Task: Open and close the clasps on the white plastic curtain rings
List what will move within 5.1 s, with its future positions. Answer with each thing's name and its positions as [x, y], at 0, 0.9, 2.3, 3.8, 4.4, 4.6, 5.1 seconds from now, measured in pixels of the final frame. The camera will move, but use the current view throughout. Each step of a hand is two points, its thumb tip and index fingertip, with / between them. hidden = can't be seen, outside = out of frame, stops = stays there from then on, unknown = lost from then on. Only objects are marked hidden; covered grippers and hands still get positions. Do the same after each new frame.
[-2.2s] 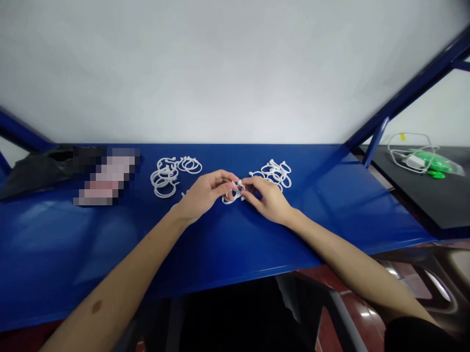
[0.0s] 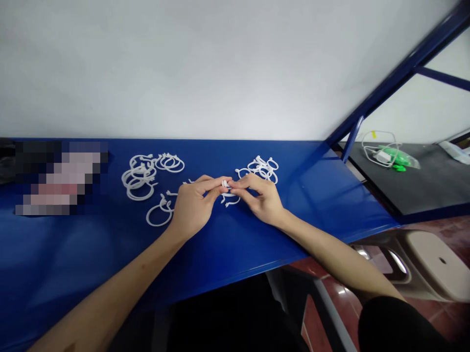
white plastic curtain ring: [225, 187] [256, 165] hidden hidden hidden hidden hidden
white plastic curtain ring: [231, 198] [231, 198] [225, 190] hidden hidden hidden hidden
white plastic curtain ring: hidden hidden hidden [213, 186] [226, 186] [225, 190] [232, 184]
left hand: [225, 183]/[232, 181] [236, 207]/[232, 183] [225, 182]/[229, 179] [217, 192]/[218, 169] [224, 181]/[223, 180] [222, 185]/[223, 188] [216, 183]/[215, 176]
right hand: [233, 191]/[230, 190] [254, 162]/[250, 160] [232, 192]/[232, 191] [242, 176]/[240, 173] [232, 188]/[232, 183] [232, 189]/[231, 193] [235, 179]/[231, 180]

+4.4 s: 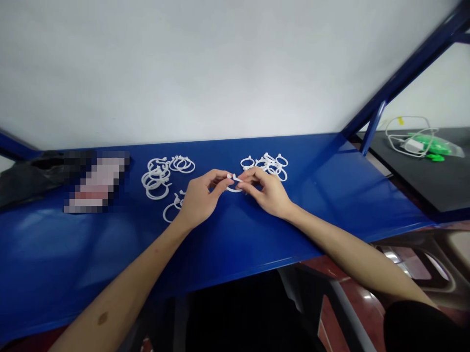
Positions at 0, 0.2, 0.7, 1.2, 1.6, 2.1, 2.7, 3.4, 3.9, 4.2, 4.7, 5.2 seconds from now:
white plastic curtain ring: [234, 184] [233, 188] [240, 182] [275, 156] hidden hidden hidden hidden hidden hidden hidden hidden
white plastic curtain ring: [187, 166] [187, 166] [187, 166] [196, 166] [202, 167] [227, 174] [236, 181] [236, 188] [279, 157] hidden hidden hidden
white plastic curtain ring: hidden hidden hidden hidden hidden [184, 165] [184, 165] [184, 165] [190, 167] [193, 169] [231, 177] [237, 178]
left hand: [232, 179]/[232, 178] [230, 183]/[232, 186] [225, 181]/[224, 174] [193, 173]/[194, 175] [204, 173]/[205, 176] [227, 183]/[228, 184] [229, 178]/[228, 170] [232, 187]/[232, 190] [195, 172]/[192, 174] [197, 172]/[196, 177] [232, 187]/[233, 188] [231, 184]/[238, 174]
right hand: [240, 185]/[240, 181] [240, 186]/[239, 191] [242, 177]/[239, 178] [276, 153]/[274, 154] [264, 154]/[263, 155] [245, 171]/[244, 172] [242, 179]/[238, 176] [241, 187]/[235, 189] [279, 153]/[277, 153] [279, 153]/[277, 156] [238, 182]/[237, 175] [244, 177]/[242, 173]

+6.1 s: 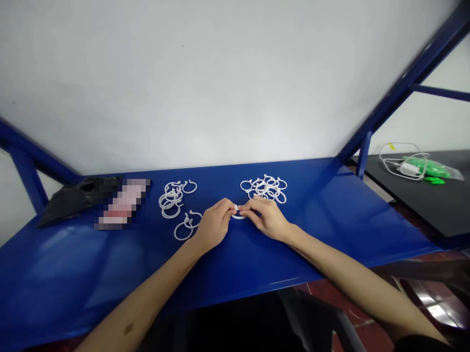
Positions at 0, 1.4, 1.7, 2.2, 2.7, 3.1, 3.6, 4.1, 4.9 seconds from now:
white plastic curtain ring: [238, 212] [274, 184] hidden hidden hidden hidden hidden hidden hidden
white plastic curtain ring: [189, 187] [209, 194] [234, 200] [238, 203] [237, 210] [237, 212] [243, 205] [274, 182] hidden
white plastic curtain ring: [193, 220] [193, 220] [193, 220] [193, 220] [193, 220] [193, 220] hidden hidden [203, 198]
left hand: [231, 208]/[233, 215] [212, 196]/[210, 199] [235, 208]/[234, 209] [233, 203]/[232, 201] [231, 205]/[232, 212] [231, 209]/[233, 218] [235, 208]/[233, 208] [198, 216]/[203, 211] [205, 194]/[205, 193]
right hand: [243, 211]/[240, 214] [271, 177]/[271, 178] [240, 202]/[241, 199] [243, 200]/[242, 197] [241, 208]/[240, 210] [243, 209]/[240, 216] [246, 201]/[241, 203] [273, 177]/[272, 180] [279, 178]/[278, 181]

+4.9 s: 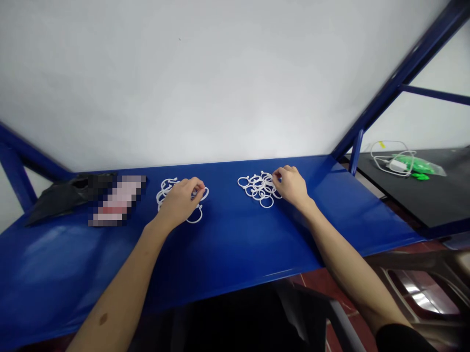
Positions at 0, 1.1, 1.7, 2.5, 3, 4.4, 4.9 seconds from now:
white plastic curtain ring: [201, 194] [234, 202] [231, 211] [233, 213] [263, 181] hidden hidden
white plastic curtain ring: [193, 214] [193, 214] [193, 214] [193, 214] [193, 214] [231, 202] [232, 208]
left hand: [203, 190]/[202, 189] [232, 202]/[230, 200] [227, 205]/[225, 214] [229, 210]/[224, 217] [208, 199]/[207, 198] [228, 198]/[225, 195] [228, 204]/[228, 206]
right hand: [276, 175]/[274, 178] [240, 203]/[236, 196] [237, 213]/[227, 211] [238, 214]/[227, 212] [259, 182]/[257, 182] [239, 204]/[235, 197] [240, 208]/[236, 210]

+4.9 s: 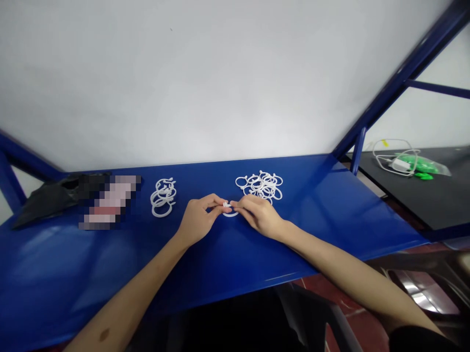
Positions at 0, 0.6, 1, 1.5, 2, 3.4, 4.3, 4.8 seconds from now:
white plastic curtain ring: [230, 209] [259, 184] hidden hidden hidden hidden hidden hidden
white plastic curtain ring: hidden hidden hidden [170, 197] [176, 201] [231, 209] [269, 179] hidden
left hand: [226, 205]/[226, 208] [198, 190]/[200, 185] [170, 198]/[178, 193] [173, 191]/[174, 191] [179, 193]/[177, 192] [229, 207]/[228, 213] [181, 194]/[183, 192] [212, 195]/[212, 197]
right hand: [238, 209]/[234, 211] [255, 184]/[252, 183] [268, 177]/[267, 178] [260, 180]/[257, 178] [252, 187]/[250, 185] [237, 211]/[230, 210] [263, 175]/[260, 175] [247, 188]/[244, 187]

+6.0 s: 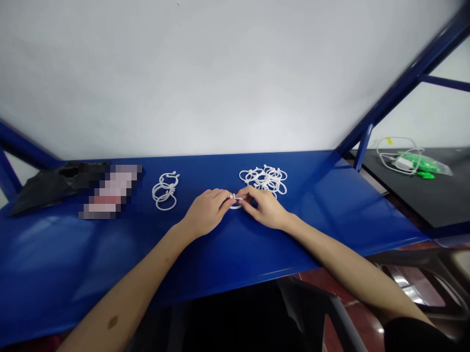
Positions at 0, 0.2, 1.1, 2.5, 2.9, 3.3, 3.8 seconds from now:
white plastic curtain ring: [235, 201] [235, 202] [236, 203] [276, 171] hidden hidden hidden
white plastic curtain ring: [170, 180] [170, 180] [170, 180] hidden [171, 178] [177, 171] [236, 198]
left hand: [233, 199]/[231, 203] [233, 200]/[230, 205] [233, 201]/[232, 206] [181, 177]/[182, 168] [172, 176]/[171, 176] [175, 166]/[174, 166] [231, 195]/[226, 198]
right hand: [241, 202]/[237, 199] [240, 203]/[236, 200] [239, 202]/[237, 199] [272, 167]/[270, 167] [276, 168]/[274, 169] [270, 168]/[268, 162] [240, 200]/[237, 194]

